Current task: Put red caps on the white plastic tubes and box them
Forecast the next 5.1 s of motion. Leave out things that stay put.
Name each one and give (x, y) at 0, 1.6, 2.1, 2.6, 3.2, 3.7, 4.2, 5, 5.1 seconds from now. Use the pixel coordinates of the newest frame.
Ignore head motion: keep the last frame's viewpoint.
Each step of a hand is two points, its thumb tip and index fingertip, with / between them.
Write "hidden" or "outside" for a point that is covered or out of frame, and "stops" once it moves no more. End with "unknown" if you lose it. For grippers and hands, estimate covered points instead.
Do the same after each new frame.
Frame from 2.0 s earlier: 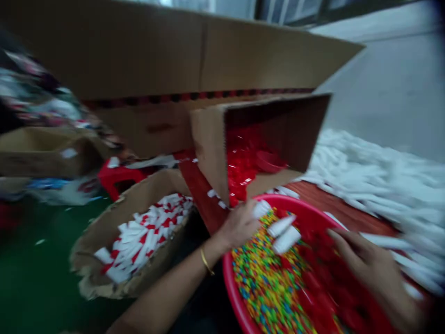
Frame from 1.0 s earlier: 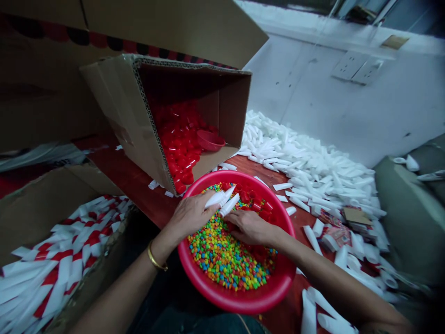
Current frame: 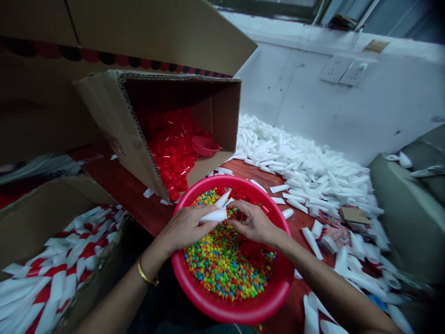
white plastic tube: (222, 199) (222, 199) (223, 200) (221, 204) (206, 207) (206, 210) (214, 219) (212, 223) (214, 226)
red plastic cap: hidden hidden (236, 231) (231, 228) (231, 225) (231, 222) (231, 219) (223, 220) (223, 223)
right hand: (232, 222)/(226, 209) (252, 233)/(241, 238) (240, 238)/(235, 228) (229, 234)/(228, 226) (233, 240)/(226, 225) (231, 232)/(224, 230) (230, 229)/(226, 218) (222, 226)/(222, 221) (219, 228)/(226, 231)

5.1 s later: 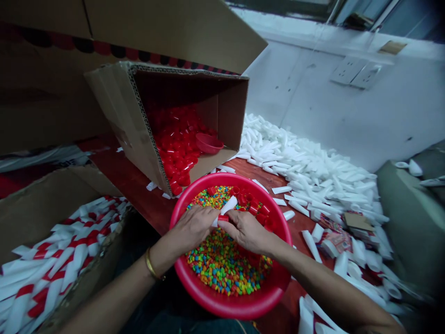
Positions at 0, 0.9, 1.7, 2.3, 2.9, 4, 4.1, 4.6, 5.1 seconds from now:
white plastic tube: (229, 205) (229, 205) (215, 217) (218, 219) (216, 224) (66, 239) (50, 241) hidden hidden
red plastic cap: hidden hidden (233, 217) (233, 215) (227, 223) hidden hidden hidden hidden
right hand: (220, 223)/(226, 228) (239, 218)/(240, 212) (235, 224)/(228, 218) (234, 222)/(231, 210) (226, 211)/(229, 232) (222, 207)/(229, 216) (222, 208)/(225, 215) (226, 209)/(229, 215) (222, 208)/(223, 202)

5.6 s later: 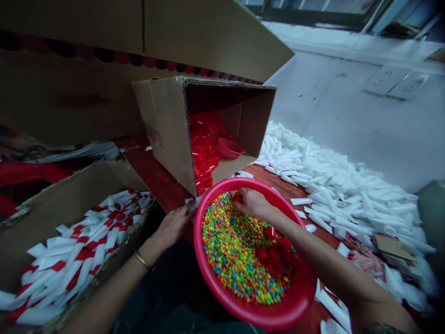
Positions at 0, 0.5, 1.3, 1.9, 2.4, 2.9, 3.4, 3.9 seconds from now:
white plastic tube: (193, 205) (184, 205) (235, 218) (235, 223) (227, 223) (101, 222) hidden hidden
white plastic tube: hidden hidden (187, 203) (187, 203) (187, 203) (187, 203) (201, 209) (221, 218)
red plastic cap: (237, 199) (243, 219) (253, 216) (247, 221) (240, 219) (109, 213) hidden hidden
red plastic cap: hidden hidden hidden hidden hidden (252, 206) (243, 221) (251, 217)
left hand: (191, 220)/(199, 211) (188, 208)/(185, 200) (238, 223)/(241, 211) (238, 229)/(241, 217) (228, 226)/(227, 209) (115, 217)/(110, 216) (192, 199)/(190, 197) (221, 225)/(222, 209)
right hand: (237, 203)/(238, 198) (245, 225)/(239, 218) (251, 224)/(249, 212) (250, 211)/(245, 227) (248, 204)/(250, 211) (252, 210)/(250, 202) (241, 227)/(235, 218) (250, 227)/(244, 214)

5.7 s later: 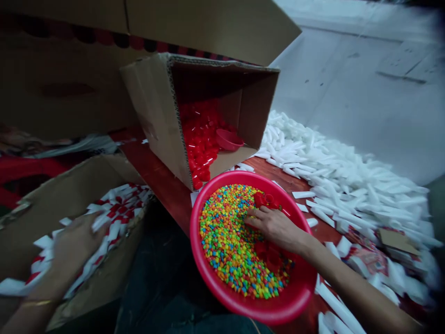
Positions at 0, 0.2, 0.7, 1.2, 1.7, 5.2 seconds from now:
white plastic tube: (194, 198) (194, 198) (182, 201) (167, 204) (235, 220) hidden
red plastic cap: hidden hidden (243, 218) (257, 212) (250, 215) hidden
left hand: (126, 214)/(127, 206) (177, 208)/(179, 198) (200, 206)/(204, 199) (174, 202)/(172, 194) (238, 226)/(241, 210) (179, 192)/(174, 181)
right hand: (257, 224)/(245, 222) (254, 222)/(247, 221) (243, 225)/(238, 217) (257, 221)/(253, 206) (251, 223)/(247, 210) (230, 167)/(226, 163)

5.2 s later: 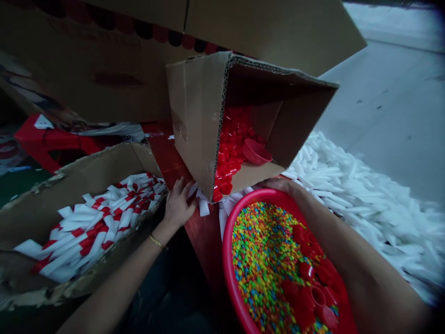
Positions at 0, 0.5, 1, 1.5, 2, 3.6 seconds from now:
red basin of colorful beads: (285, 274) (294, 292) (304, 290) stops
white plastic tube: (203, 205) (203, 205) (206, 211) (205, 214) (264, 246) (272, 258)
red plastic cap: hidden hidden (294, 295) (296, 276) (298, 257) (286, 266)
left hand: (196, 198)/(192, 185) (213, 223)/(211, 205) (203, 221)/(213, 212) (210, 225)/(210, 212) (279, 261)/(281, 242) (277, 280)/(270, 255)
right hand: (253, 182)/(249, 177) (283, 202)/(280, 195) (305, 304)/(279, 287) (290, 262)/(282, 260) (293, 266)/(290, 248) unknown

